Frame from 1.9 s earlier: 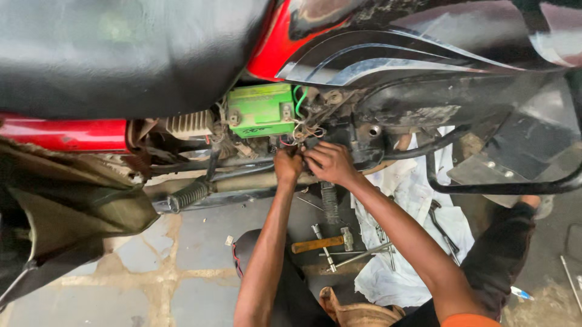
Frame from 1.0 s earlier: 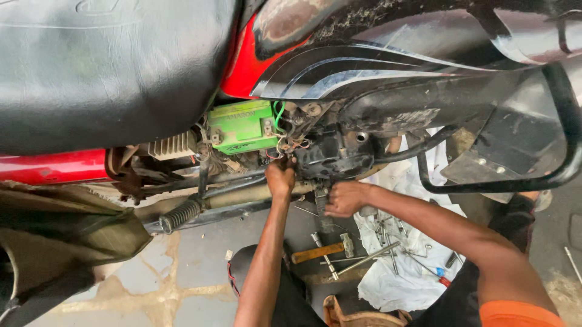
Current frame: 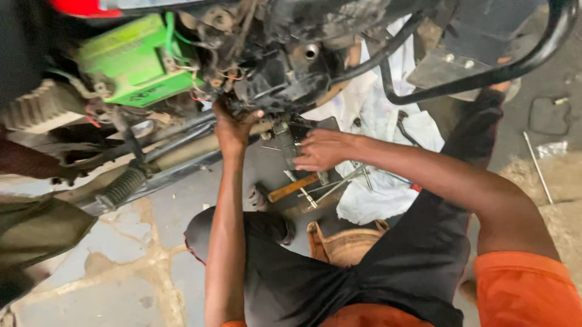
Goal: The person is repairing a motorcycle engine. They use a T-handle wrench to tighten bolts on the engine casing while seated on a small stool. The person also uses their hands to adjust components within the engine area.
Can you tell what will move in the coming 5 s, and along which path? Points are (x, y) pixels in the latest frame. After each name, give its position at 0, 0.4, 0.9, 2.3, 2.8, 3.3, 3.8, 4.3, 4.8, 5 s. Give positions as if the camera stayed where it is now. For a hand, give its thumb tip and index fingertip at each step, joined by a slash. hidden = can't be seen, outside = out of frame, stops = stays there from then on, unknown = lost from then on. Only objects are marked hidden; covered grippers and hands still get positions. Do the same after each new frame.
bunch of long steel bolts: hidden (347, 148) (347, 148) (347, 148) (347, 148) (347, 148) (345, 147) (350, 174) (326, 158) (328, 154)
left hand: (258, 106)/(222, 91) (243, 111)/(209, 101) (241, 125)/(205, 111) (246, 121)/(211, 106) (247, 120)/(211, 105) (246, 121)/(209, 110) (246, 122)/(212, 108) (298, 150)/(288, 147) (310, 149)/(325, 150) (312, 152)/(326, 148)
right hand: (298, 170)/(302, 161) (380, 151)/(382, 150) (346, 151)/(358, 147) (369, 137)/(378, 140) (367, 141)/(374, 142) (350, 139)/(361, 143) (340, 140)/(348, 141) (341, 168)/(346, 173) (325, 152)/(314, 153) (326, 144)/(326, 154)

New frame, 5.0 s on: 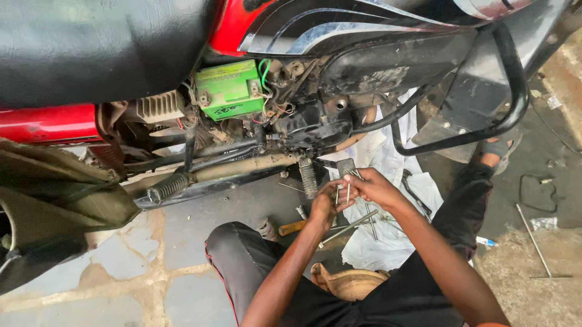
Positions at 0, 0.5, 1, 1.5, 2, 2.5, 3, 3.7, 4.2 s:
bunch of long steel bolts: (346, 188) (344, 190) (348, 191) (335, 194) (343, 200) (346, 199) (341, 190) (328, 183) (330, 183)
long steel bolt: hidden hidden hidden hidden hidden (357, 187) (353, 181) (362, 111) (361, 109)
left hand: (331, 185)/(344, 182) (333, 179)/(343, 175) (323, 179)/(344, 178) (321, 181)/(343, 177) (320, 175)/(352, 186) (336, 180)/(356, 188) (343, 183)/(348, 179) (330, 175)/(335, 173) (332, 176)/(336, 173)
right hand: (346, 176)/(345, 186) (350, 188)/(339, 190) (350, 191)/(342, 184) (358, 184)/(345, 183) (342, 188)/(338, 182) (360, 177)/(356, 174) (353, 187)/(354, 172) (377, 117)/(377, 111) (373, 116)/(374, 113)

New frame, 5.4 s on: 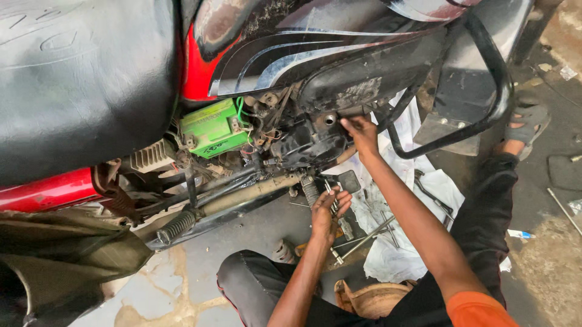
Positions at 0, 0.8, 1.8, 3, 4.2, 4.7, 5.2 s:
bunch of long steel bolts: (333, 201) (326, 199) (329, 200) (321, 211) stops
long steel bolt: hidden (327, 175) (316, 141) hidden hidden hidden hidden
long steel bolt: hidden hidden hidden (352, 169) (350, 149) (348, 150) hidden
left hand: (332, 192)/(339, 188) (320, 187)/(330, 180) (314, 185)/(337, 182) (320, 196)/(330, 192) (321, 197)/(331, 196) (322, 198)/(331, 195) (317, 197)/(324, 193)
right hand: (340, 112)/(343, 113) (342, 181)/(337, 174) (322, 156)/(316, 149) (359, 173)/(359, 169) (357, 151)/(356, 147) (347, 156)/(352, 149) (346, 145)/(349, 134)

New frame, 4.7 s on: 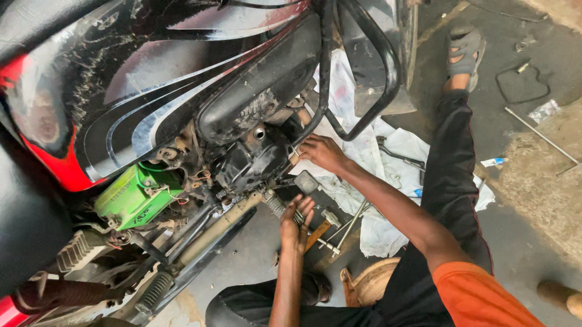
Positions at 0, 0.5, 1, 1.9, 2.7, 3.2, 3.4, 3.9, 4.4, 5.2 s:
bunch of long steel bolts: (298, 216) (295, 216) (292, 210) (285, 208) (290, 207) (277, 209) (278, 209) (254, 223) (247, 229) (245, 228)
left hand: (291, 203)/(300, 197) (287, 204)/(294, 197) (286, 203)/(285, 190) (275, 199)/(276, 189) (281, 196)/(282, 187) (265, 202)/(261, 192) (264, 200)/(264, 188) (242, 217)/(242, 212) (234, 223)/(232, 217) (235, 221)/(231, 214)
right hand: (296, 157)/(299, 149) (292, 146)/(291, 134) (302, 192)/(300, 185) (257, 186)/(251, 180) (224, 176)/(225, 170) (281, 213)/(272, 206) (279, 207)/(274, 201) (237, 195)/(237, 194) (228, 188)/(227, 186) (231, 199)/(224, 185)

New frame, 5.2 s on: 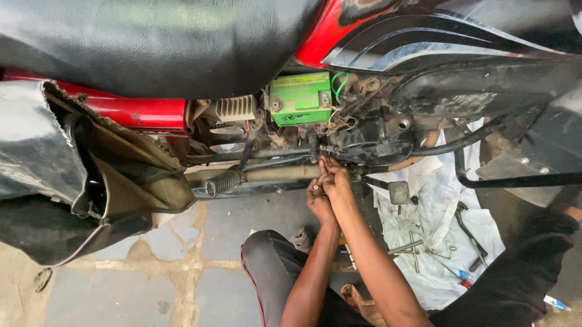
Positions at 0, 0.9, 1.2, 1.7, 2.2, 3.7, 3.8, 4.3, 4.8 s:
bunch of long steel bolts: (317, 190) (313, 187) (311, 186) (313, 187) (338, 191) (347, 212) (348, 209) stops
long steel bolt: hidden hidden hidden hidden hidden (415, 167) (401, 164) hidden hidden
left hand: (315, 177)/(314, 169) (315, 175)/(313, 165) (316, 176)/(313, 165) (319, 177)/(317, 165) (337, 176)/(332, 171) (349, 192)/(353, 189) (349, 193)/(352, 188) (351, 193)/(354, 188) (345, 193)/(350, 188)
right hand: (325, 158)/(325, 143) (328, 158)/(330, 146) (327, 158)/(328, 145) (327, 157)/(329, 145) (351, 194)/(351, 181) (412, 165)/(414, 161) (398, 158)/(400, 153) (390, 146)/(388, 134) (386, 147)/(389, 141)

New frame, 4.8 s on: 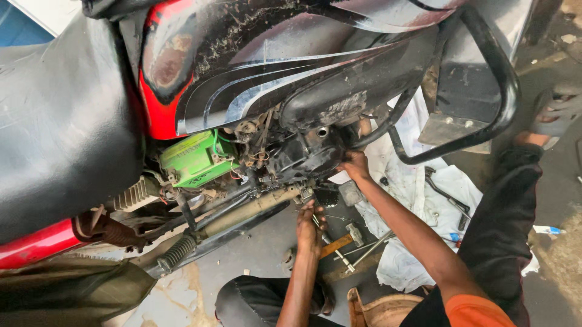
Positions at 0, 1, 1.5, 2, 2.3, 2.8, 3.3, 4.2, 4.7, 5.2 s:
bunch of long steel bolts: (316, 219) hidden hidden hidden hidden (299, 204) stops
long steel bolt: hidden hidden hidden hidden (324, 192) (311, 185) (307, 183) hidden hidden hidden
left hand: (309, 207)/(313, 200) (318, 190)/(315, 186) (287, 194)/(286, 189) (322, 188)/(321, 187) (310, 194)/(311, 189) (300, 200)/(290, 184) (299, 199)/(292, 187) (298, 198)/(294, 187) stops
right hand: (323, 154)/(324, 147) (335, 143)/(345, 146) unknown

